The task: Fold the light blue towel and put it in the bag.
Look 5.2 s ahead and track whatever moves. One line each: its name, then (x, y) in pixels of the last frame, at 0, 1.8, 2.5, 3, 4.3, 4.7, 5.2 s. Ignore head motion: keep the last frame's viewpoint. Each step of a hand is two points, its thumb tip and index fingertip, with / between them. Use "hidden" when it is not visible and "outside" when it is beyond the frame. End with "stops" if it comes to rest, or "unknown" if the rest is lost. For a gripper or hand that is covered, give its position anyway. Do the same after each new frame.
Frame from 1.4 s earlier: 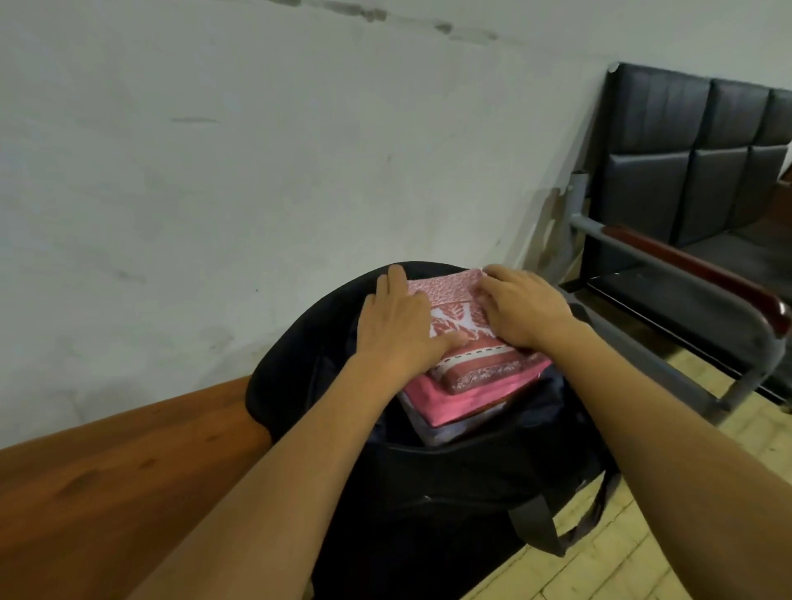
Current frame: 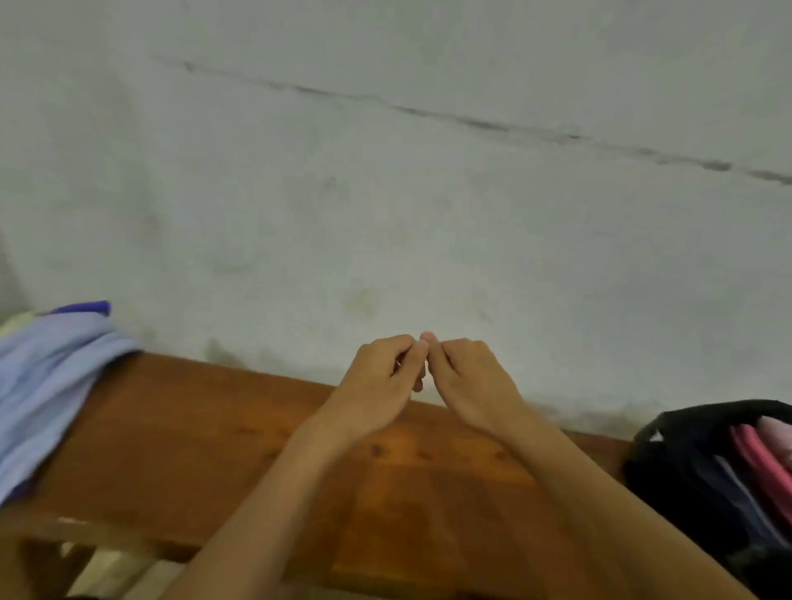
light blue towel: (47, 384) (45, 459) (222, 462) (302, 457) (247, 474) (230, 472) (231, 467)
left hand: (426, 340)/(428, 378) (56, 405)/(62, 390) (38, 448)/(43, 396) (47, 442)/(45, 395) (243, 428)/(210, 394) (253, 416)/(218, 376) (346, 431)/(350, 395)
right hand: (426, 332)/(435, 389) (147, 382)/(133, 389) (289, 415)/(308, 419) (355, 405)/(372, 419) (297, 396)/(311, 385) (288, 440)/(294, 427) (376, 433)/(383, 429)

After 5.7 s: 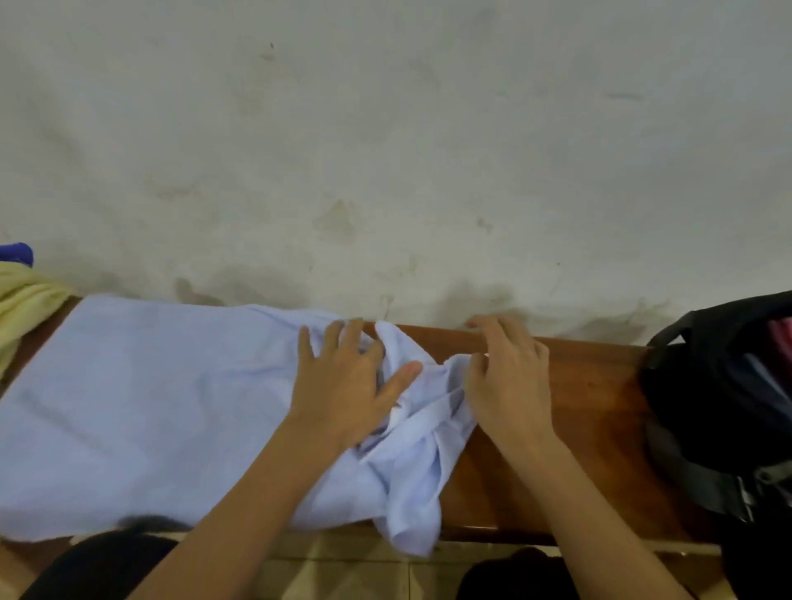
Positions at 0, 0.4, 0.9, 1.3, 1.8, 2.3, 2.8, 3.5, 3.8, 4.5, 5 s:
light blue towel: (229, 414) (263, 406) (276, 413) (296, 409) (303, 413) (305, 414) (304, 415) (300, 408) (302, 413) (316, 414) (317, 415)
left hand: (413, 364)/(382, 348) (394, 314)/(388, 347) (441, 393)/(434, 376) (454, 338)/(459, 310) (485, 440)/(476, 372) (476, 431)/(463, 420) (471, 422)/(458, 422) (450, 404)/(442, 403) (453, 413)/(448, 411) (481, 447)/(479, 386) (481, 449)/(486, 384)
right hand: (482, 362)/(469, 325) (532, 365)/(519, 376) (513, 412)/(496, 377) (578, 364)/(573, 369) (524, 394)/(540, 358) (572, 359)/(569, 368) (559, 396)/(574, 381) (559, 443)/(575, 390) (494, 503)/(508, 481) (562, 403)/(566, 374) (538, 363)/(547, 342)

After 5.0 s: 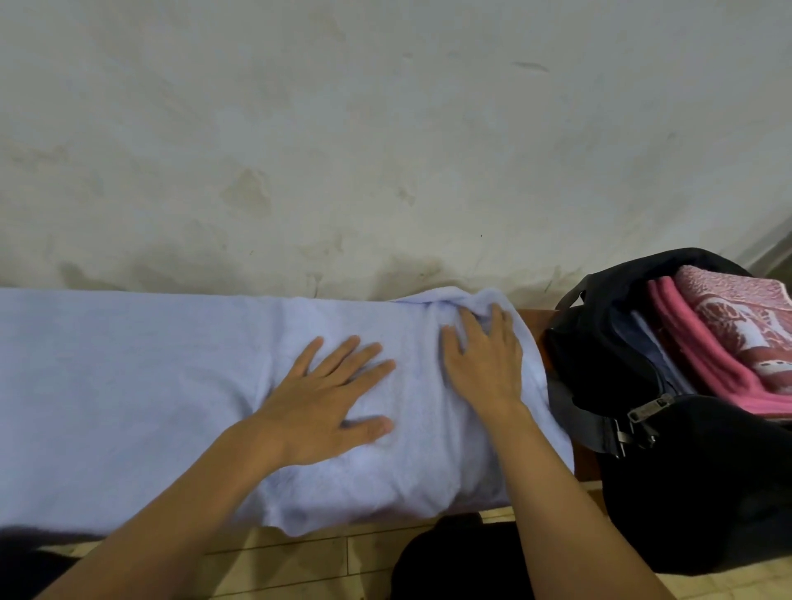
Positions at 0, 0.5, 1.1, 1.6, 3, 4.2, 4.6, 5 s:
light blue towel: (217, 402) (225, 399) (229, 399) (217, 407) (240, 411) (201, 409) (208, 412) (201, 420)
left hand: (387, 419)/(396, 354) (392, 413)/(398, 351) (392, 414)/(398, 351) (352, 366)/(363, 348) (125, 378)/(82, 328) (276, 558)/(282, 465) (237, 531)/(247, 506) (249, 509)/(255, 447)
right hand: (451, 331)/(462, 311) (460, 326)/(485, 302) (454, 360)/(500, 332) (370, 340)/(385, 305) (342, 358)/(375, 313) (393, 453)/(425, 458) (402, 512)/(396, 488) (399, 481)/(401, 456)

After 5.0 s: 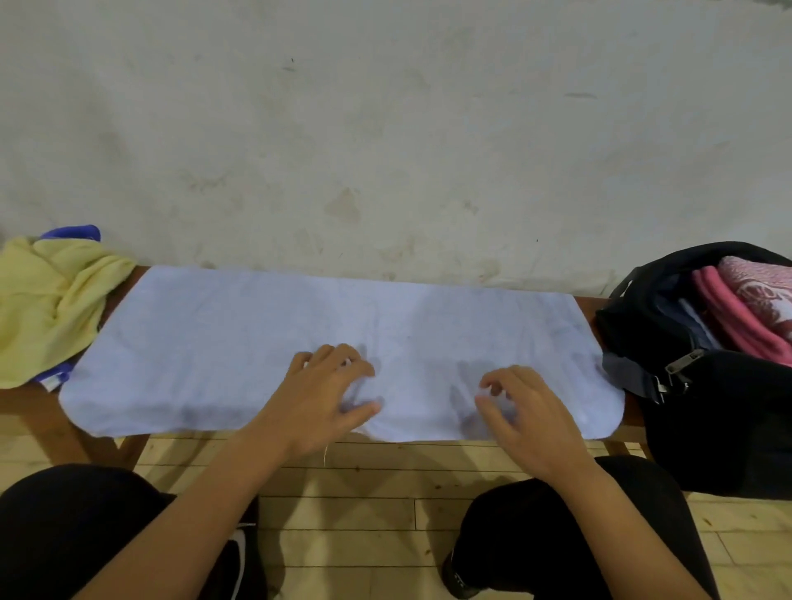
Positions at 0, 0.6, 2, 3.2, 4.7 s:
light blue towel: (346, 346) (355, 362) (361, 363) (353, 357) (354, 354)
left hand: (381, 400)/(375, 372) (297, 353)/(268, 316) (212, 281)/(183, 268) (67, 369)/(67, 369) (330, 317)/(304, 291)
right hand: (479, 396)/(478, 386) (463, 352)/(484, 318) (260, 309)/(272, 278) (163, 380)/(170, 336) (434, 298)/(437, 290)

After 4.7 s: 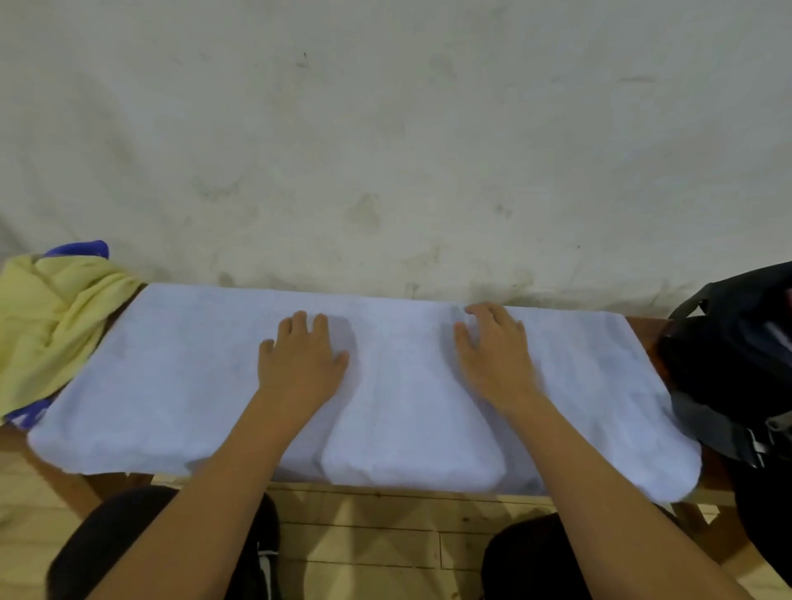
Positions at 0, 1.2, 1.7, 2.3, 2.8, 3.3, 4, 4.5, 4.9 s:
light blue towel: (371, 386) (371, 382) (350, 386) (359, 378) (393, 161) (400, 350) (398, 396) (390, 405) (384, 409)
left hand: (344, 346)/(316, 314) (335, 368)/(333, 367) (327, 325)/(325, 348) (253, 300)/(236, 293) (210, 51)/(244, 67) (277, 366)/(287, 384) (333, 361)/(329, 341) (294, 334)/(287, 323) (286, 320)/(276, 334)
right hand: (463, 323)/(467, 311) (426, 333)/(393, 326) (418, 330)/(429, 353) (455, 285)/(446, 303) (568, 63)/(530, 49) (512, 375)/(519, 394) (460, 347)/(462, 314) (470, 332)/(482, 351) (473, 339)/(471, 318)

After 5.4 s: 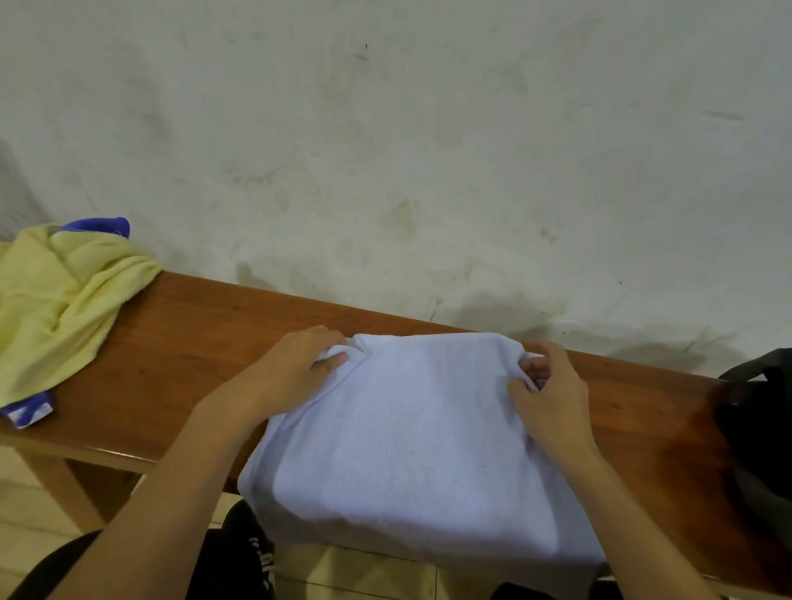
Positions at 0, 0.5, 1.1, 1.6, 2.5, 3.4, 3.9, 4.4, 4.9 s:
light blue towel: (418, 445) (419, 447) (434, 458) (439, 461) (436, 463) (429, 464) stops
left hand: (345, 349)/(352, 346) (343, 345)/(340, 341) (341, 345)/(341, 338) (330, 343)/(333, 344) (321, 349)/(323, 351) (311, 341)/(316, 339) (312, 341)/(317, 338) (312, 342)/(317, 339) (305, 326)/(314, 326)
right hand: (515, 377)/(519, 352) (535, 394)/(518, 389) (560, 386)/(548, 378) (573, 386)/(577, 383) (571, 401)/(570, 404) (572, 411)/(572, 430) (575, 406)/(580, 407) (573, 411)/(574, 440) (594, 383)/(594, 392)

